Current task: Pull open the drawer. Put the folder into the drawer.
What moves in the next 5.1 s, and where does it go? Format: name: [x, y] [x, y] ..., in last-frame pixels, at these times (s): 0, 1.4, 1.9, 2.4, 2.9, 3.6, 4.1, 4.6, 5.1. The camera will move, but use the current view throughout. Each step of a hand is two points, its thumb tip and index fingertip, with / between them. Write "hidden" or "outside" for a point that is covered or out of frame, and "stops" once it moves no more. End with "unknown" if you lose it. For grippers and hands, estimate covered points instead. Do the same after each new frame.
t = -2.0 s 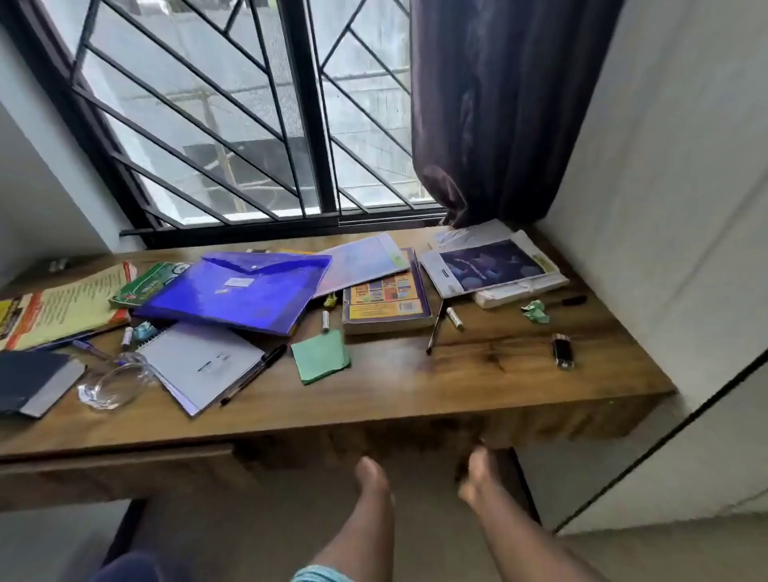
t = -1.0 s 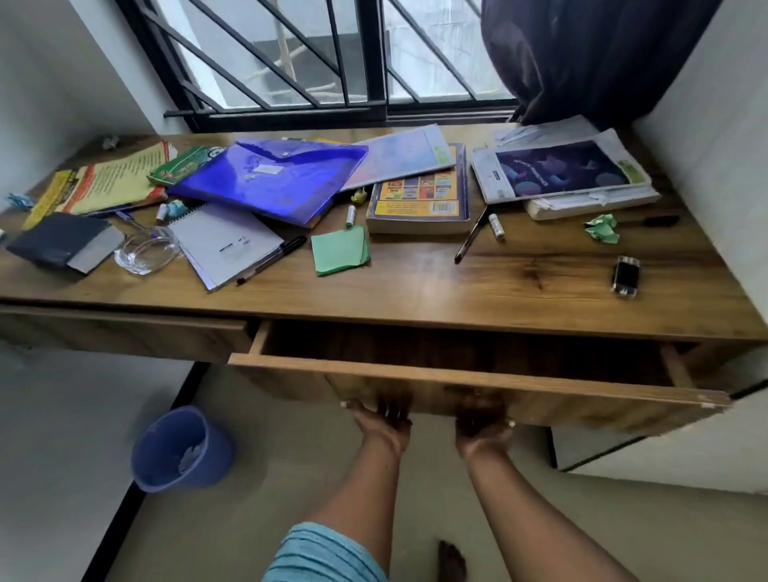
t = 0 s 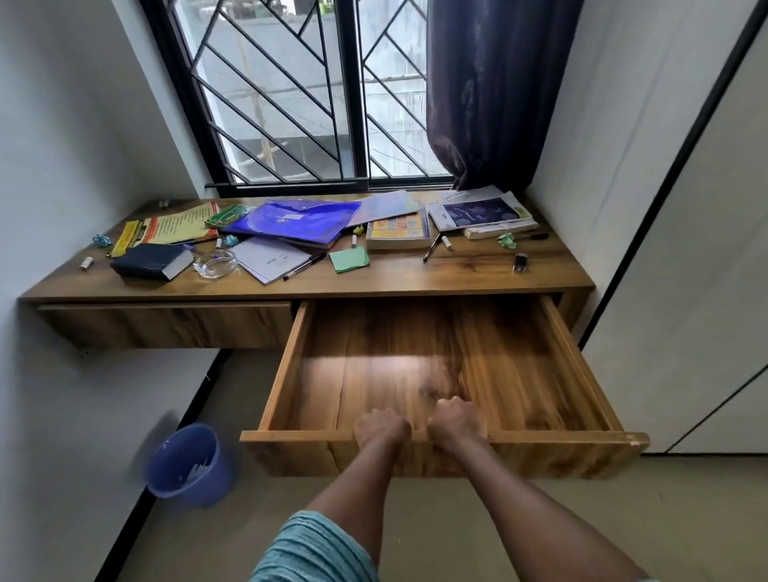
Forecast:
wooden desk drawer: [434, 378] [394, 386] stops
purple plastic folder: [294, 221] [294, 221] [297, 220] [293, 212] [357, 265] [474, 409] [493, 405] [491, 383] [497, 379]
left hand: [399, 423]/[394, 432] [327, 274]/[333, 280] [315, 236]/[309, 232] [291, 247]/[276, 232] [302, 308]/[301, 275] [412, 445]/[415, 429] [443, 421]/[441, 407] [447, 399]/[443, 400] [442, 397]/[439, 397]
right hand: [439, 409]/[440, 420] [358, 282]/[360, 288] [336, 244]/[334, 239] [366, 216]/[359, 227] [405, 253]/[393, 263] [530, 431]/[525, 429] [561, 409]/[562, 408] [536, 438]/[549, 415] [541, 397]/[545, 376]

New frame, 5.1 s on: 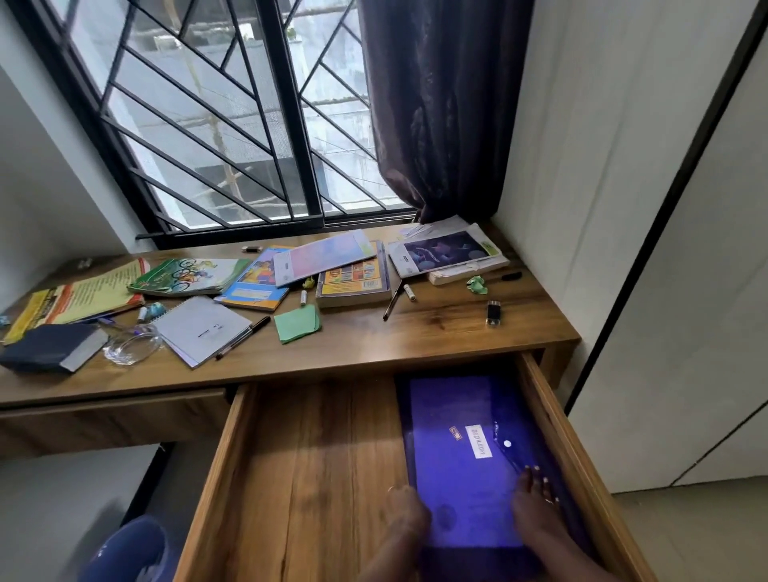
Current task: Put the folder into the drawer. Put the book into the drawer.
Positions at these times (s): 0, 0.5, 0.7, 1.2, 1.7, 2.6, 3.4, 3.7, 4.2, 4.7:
purple plastic folder: [478, 470] [396, 436] stops
pastel Win Learn notebook: [324, 256] [324, 256] [324, 256] [324, 256] [321, 257] [326, 208] [434, 429] [471, 487] [472, 454] [474, 454]
left hand: [412, 505]/[409, 500] [362, 459]/[368, 449] [331, 383]/[338, 376] [341, 272]/[329, 261] [347, 263]/[328, 261] [291, 171]/[287, 177] [361, 421]/[364, 412] [411, 485]/[414, 470] [436, 450]/[446, 436] [433, 430]/[428, 404]
right hand: [531, 491]/[533, 458] [454, 478]/[454, 458] [421, 415]/[420, 398] [375, 273]/[375, 271] [378, 261]/[372, 255] [351, 249]/[376, 236] [469, 445]/[457, 442] [511, 495]/[506, 494] [519, 447]/[526, 441] [503, 426]/[512, 408]

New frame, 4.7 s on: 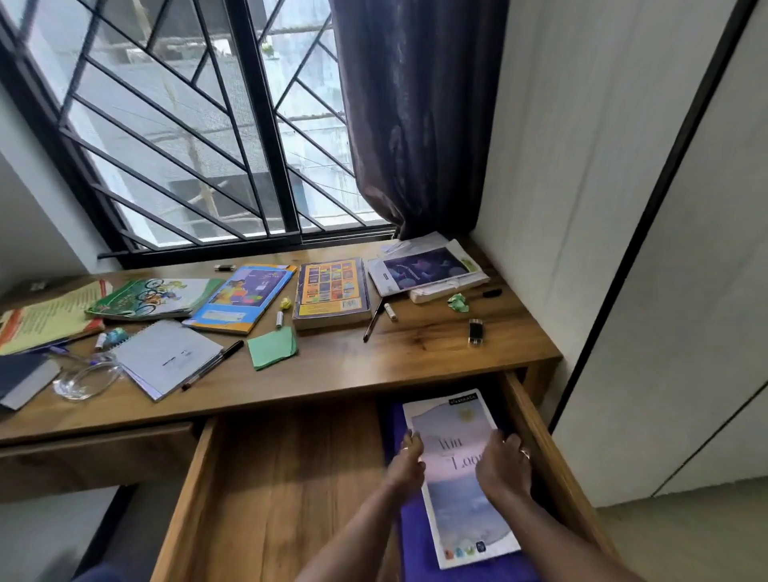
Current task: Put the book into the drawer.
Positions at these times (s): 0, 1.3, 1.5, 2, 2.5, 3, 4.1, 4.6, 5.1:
pastel Win Learn notebook: [461, 476] [442, 451] [442, 451] [442, 451] [442, 451] [442, 451] hidden hidden hidden
dark purple patterned notebook: [422, 268] [426, 261] [436, 244] [436, 230] [432, 403] [473, 505] [457, 437] stops
left hand: [419, 458]/[413, 429] [405, 274]/[406, 269] [404, 248]/[402, 247] [391, 224]/[385, 211] [402, 443]/[412, 441] [445, 539]/[447, 547] [385, 420]/[380, 409] [295, 330]/[289, 321] [303, 317]/[290, 302]
right hand: [491, 451]/[500, 431] [442, 281]/[435, 269] [441, 283]/[434, 269] [441, 280]/[435, 286] [474, 418]/[470, 407] [507, 515]/[515, 522] [460, 394]/[460, 392] [370, 317]/[379, 309] [337, 311]/[365, 299]

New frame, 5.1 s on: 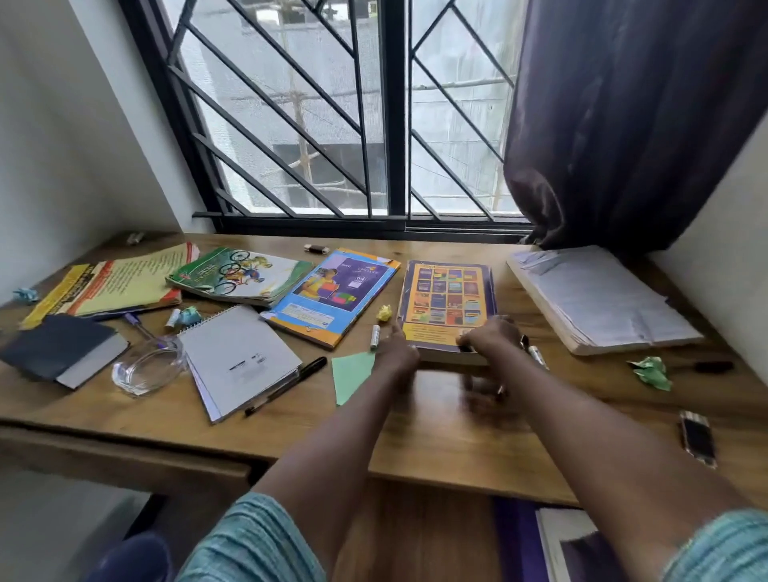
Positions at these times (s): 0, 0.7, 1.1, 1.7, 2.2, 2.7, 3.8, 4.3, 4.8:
thick Quantitative Aptitude book: [448, 307] [441, 276] [395, 436] outside outside [360, 561] outside outside outside
left hand: [412, 346]/[395, 318] [415, 306]/[437, 322] [347, 577]/[402, 523] outside outside outside outside outside outside
right hand: [457, 344]/[496, 332] [462, 289]/[479, 269] outside/[333, 497] outside outside outside outside outside outside/[32, 501]

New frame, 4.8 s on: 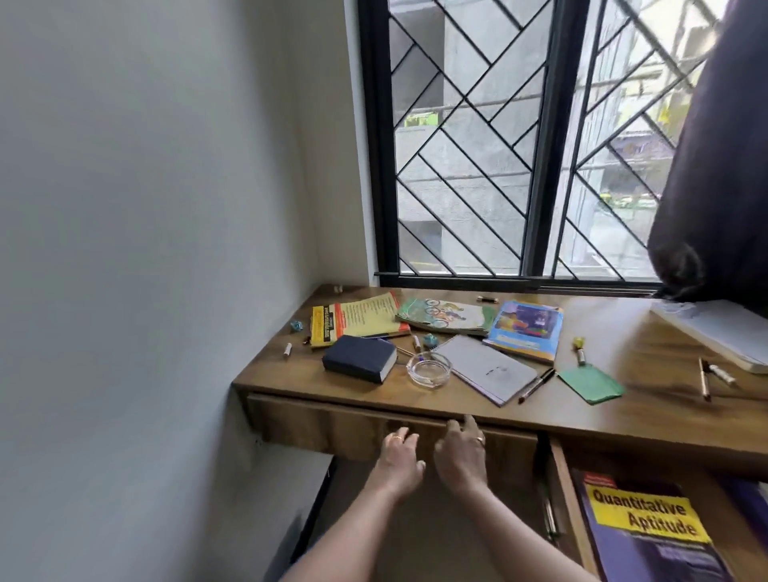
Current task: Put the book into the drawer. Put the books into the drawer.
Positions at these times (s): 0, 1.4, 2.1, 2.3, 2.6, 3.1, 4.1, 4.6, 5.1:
green mountain biking notebook: [446, 314] [450, 317] [455, 284] [439, 279] [457, 311] [631, 428] outside outside outside
left hand: [423, 454]/[412, 425] [410, 319]/[412, 313] [419, 268]/[413, 262] [371, 252]/[371, 261] [408, 310]/[428, 310] [583, 421]/[585, 401] outside outside outside
right hand: [446, 439]/[450, 426] [421, 315]/[423, 310] [429, 272]/[430, 273] [440, 269]/[439, 263] [488, 298]/[484, 291] [739, 431]/[686, 424] outside outside outside

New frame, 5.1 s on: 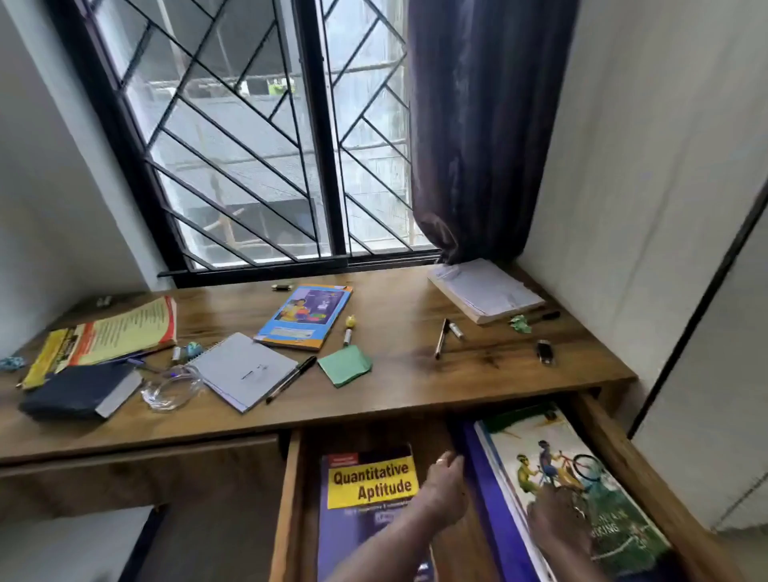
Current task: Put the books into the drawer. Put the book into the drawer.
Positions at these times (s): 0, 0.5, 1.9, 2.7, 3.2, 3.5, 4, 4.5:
blue and orange notebook: [306, 316] [306, 316] [302, 312] [217, 284] [321, 397] [481, 493] [555, 515] [555, 485]
left hand: [459, 490]/[457, 454] [228, 429]/[249, 402] [276, 318]/[277, 319] [217, 308]/[216, 288] [279, 426]/[290, 415] [444, 503]/[460, 495] [521, 528]/[520, 512] [524, 488]/[503, 477]
right hand: [543, 497]/[542, 490] [321, 408]/[342, 396] [312, 312]/[321, 314] [194, 329]/[208, 320] [340, 452]/[357, 438] [531, 544]/[538, 524] [611, 527]/[624, 528] [611, 488]/[614, 488]

